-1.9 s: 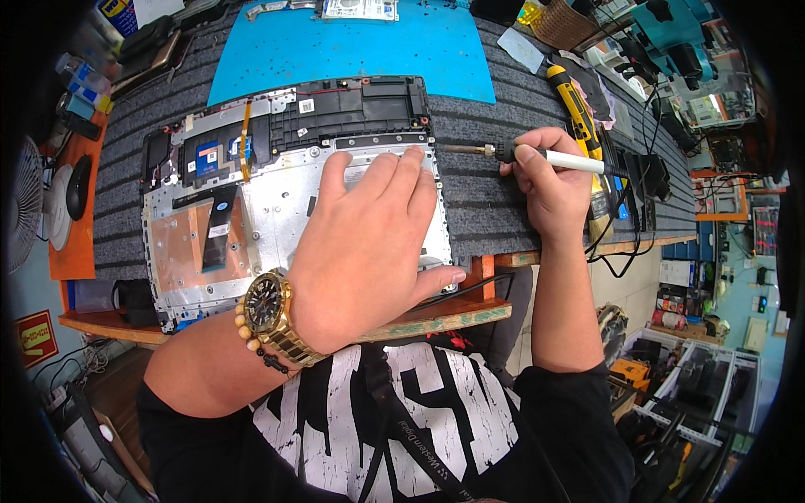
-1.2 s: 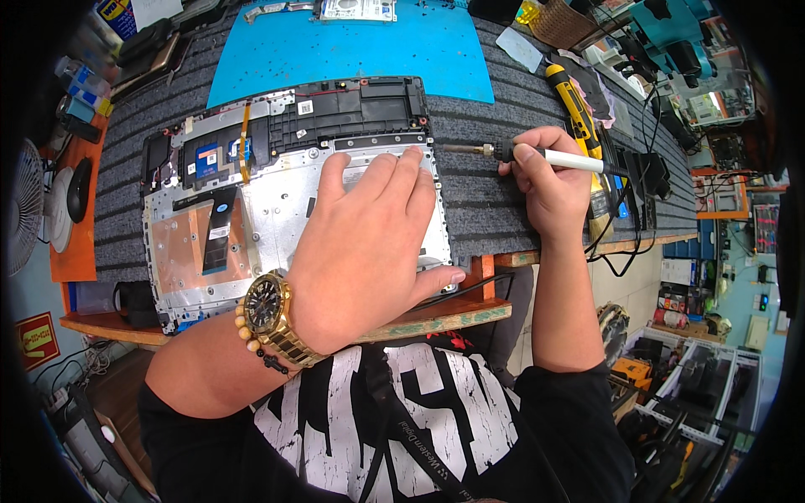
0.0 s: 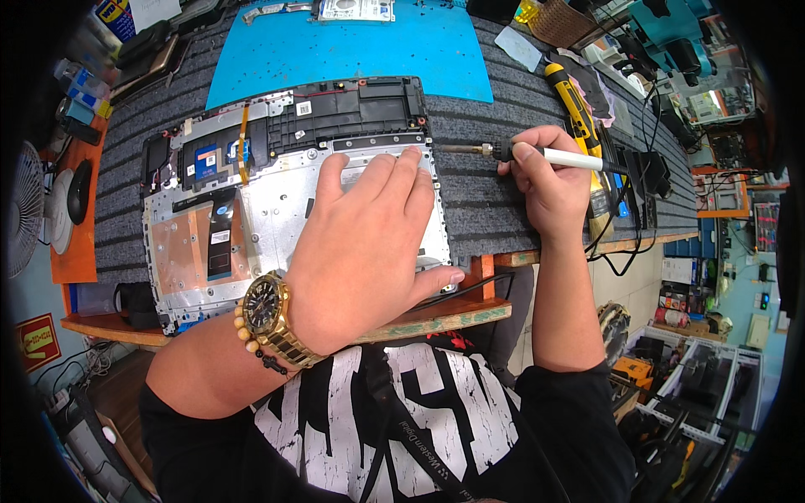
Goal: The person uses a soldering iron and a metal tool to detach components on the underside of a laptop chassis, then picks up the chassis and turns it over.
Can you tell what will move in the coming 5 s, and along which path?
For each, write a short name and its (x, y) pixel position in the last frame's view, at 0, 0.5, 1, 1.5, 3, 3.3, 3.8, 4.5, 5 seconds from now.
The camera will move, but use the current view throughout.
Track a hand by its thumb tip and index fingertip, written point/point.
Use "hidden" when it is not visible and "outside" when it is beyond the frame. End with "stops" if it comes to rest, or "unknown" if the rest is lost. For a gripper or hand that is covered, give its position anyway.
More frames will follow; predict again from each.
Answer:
white-handled soldering iron: (509, 151) (509, 151) (547, 144) (476, 147) (571, 123) (581, 117) (486, 24) (443, 38) (437, 34)
left hand: (444, 274)/(416, 176) (442, 278)/(417, 174) (445, 272)/(416, 175) (445, 275)/(420, 178) (429, 275)/(377, 178) stops
right hand: (512, 145)/(513, 141) (510, 145)/(512, 142) (497, 165)/(509, 119) (429, 247)/(443, 153) (583, 114)/(565, 77) (592, 115)/(582, 87) (479, 16)/(479, 16) (421, 30)/(423, 34) (415, 26)/(418, 29)

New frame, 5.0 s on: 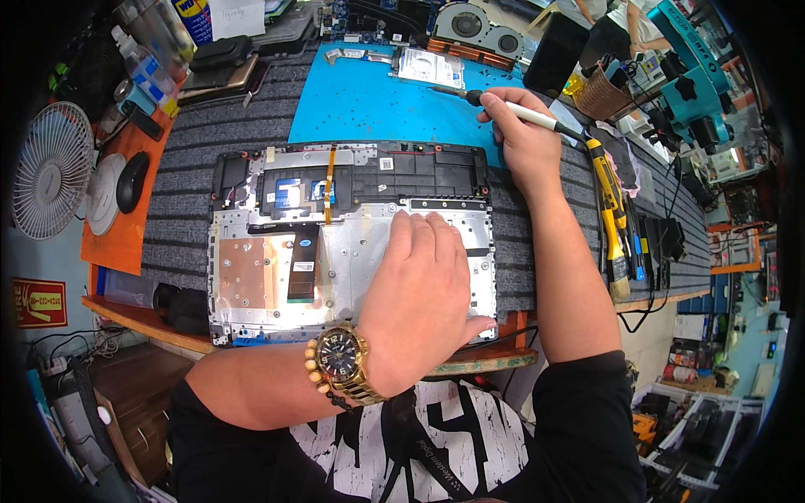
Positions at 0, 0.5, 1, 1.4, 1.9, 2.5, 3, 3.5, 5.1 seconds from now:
white-handled soldering iron: (499, 106) (495, 105) (524, 113) (553, 215) (532, 233) (531, 233) (535, 232) (530, 232) (557, 226)
right hand: (482, 97)/(482, 98) (477, 96)/(477, 95) (516, 105)/(512, 105) (553, 206)/(548, 202) (529, 228)/(529, 222) (528, 227)/(527, 223) (534, 225)/(530, 223) (531, 226)/(527, 224) (555, 224)/(549, 207)

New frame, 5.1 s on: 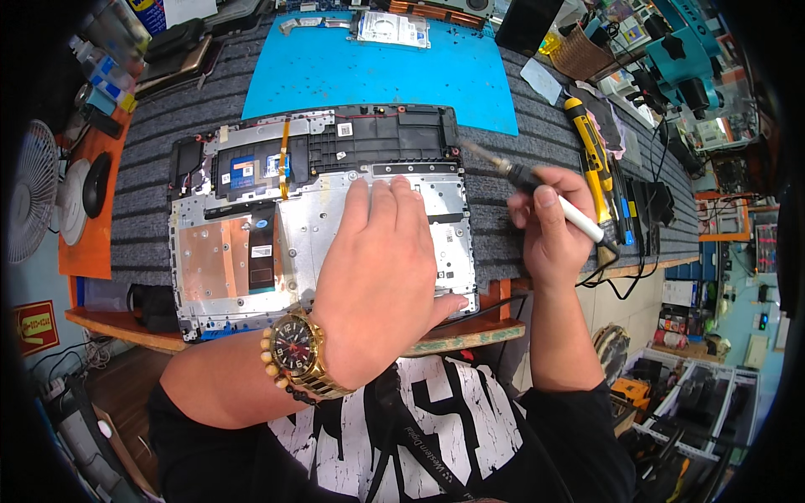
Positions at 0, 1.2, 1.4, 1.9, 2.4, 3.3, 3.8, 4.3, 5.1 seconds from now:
white-handled soldering iron: (538, 187) (499, 61) (479, 68) (461, 64) (463, 65) (527, 111) (502, 189) (485, 201) (478, 204)
left hand: (442, 293)/(406, 196) (450, 290)/(406, 195) (450, 289)/(407, 196) (449, 289)/(408, 198) (449, 288)/(408, 197) (441, 286)/(382, 204) (437, 291)/(373, 204) (438, 293)/(369, 196) (437, 293)/(369, 194)
right hand: (535, 185)/(528, 167) (497, 43)/(487, 46) (462, 61)/(465, 59) (441, 60)/(445, 55) (441, 62)/(447, 56) (520, 111)/(523, 101) (494, 193)/(498, 178) (473, 202)/(482, 186) (464, 208)/(473, 193)

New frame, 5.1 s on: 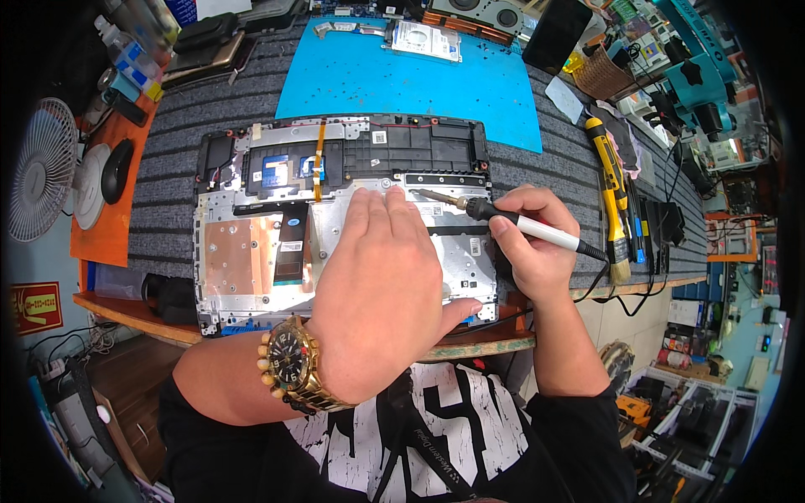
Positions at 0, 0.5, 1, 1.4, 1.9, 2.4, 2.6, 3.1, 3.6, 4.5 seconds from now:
white-handled soldering iron: (502, 218) (502, 218) (503, 218) (503, 217) (503, 218) (528, 206) (516, 183) (464, 176) (451, 184) (550, 85)
right hand: (489, 221)/(498, 207) (489, 222)/(500, 207) (488, 223)/(498, 209) (488, 219)/(500, 207) (489, 223)/(499, 209) (514, 208)/(532, 182) (466, 218)/(473, 171) (457, 325)/(436, 188) (444, 318)/(424, 199) (550, 78)/(545, 65)

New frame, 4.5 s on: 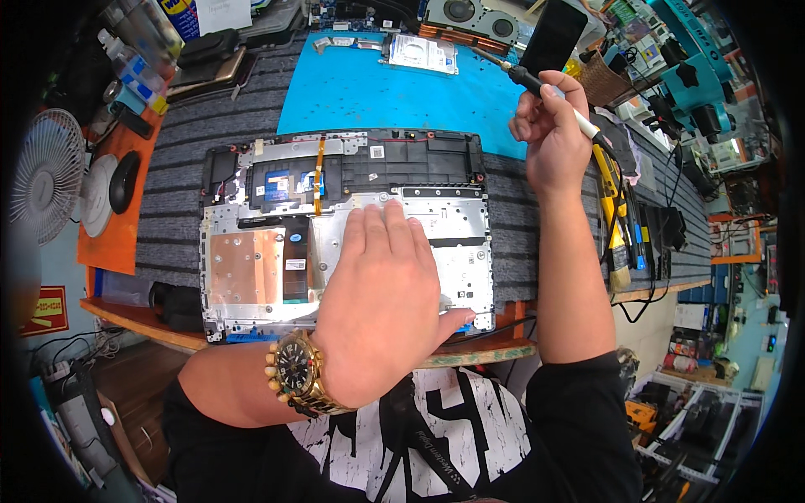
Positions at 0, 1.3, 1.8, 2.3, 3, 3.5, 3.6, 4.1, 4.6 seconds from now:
white-handled soldering iron: (546, 94) (558, 84) (556, 81) (553, 81) (553, 82) (555, 83) (555, 84) (530, 93) (502, 104)
silver and black laptop chassis: (345, 234) (338, 221) (339, 216) (361, 239) (367, 264) stops
left hand: (455, 309)/(405, 220) (196, 242)/(173, 228) (201, 258)/(192, 243) (239, 309)/(217, 289) (347, 274)/(366, 246) (340, 294)/(368, 252) (342, 294)/(364, 249) (348, 291)/(369, 252) (351, 291)/(370, 251)
right hand: (545, 87)/(540, 74) (552, 72)/(550, 69) (557, 71)/(554, 69) (551, 72)/(550, 69) (542, 80)/(547, 70) (549, 83)/(551, 71) (550, 85)/(551, 73) (522, 94)/(523, 80) (485, 100)/(489, 94)

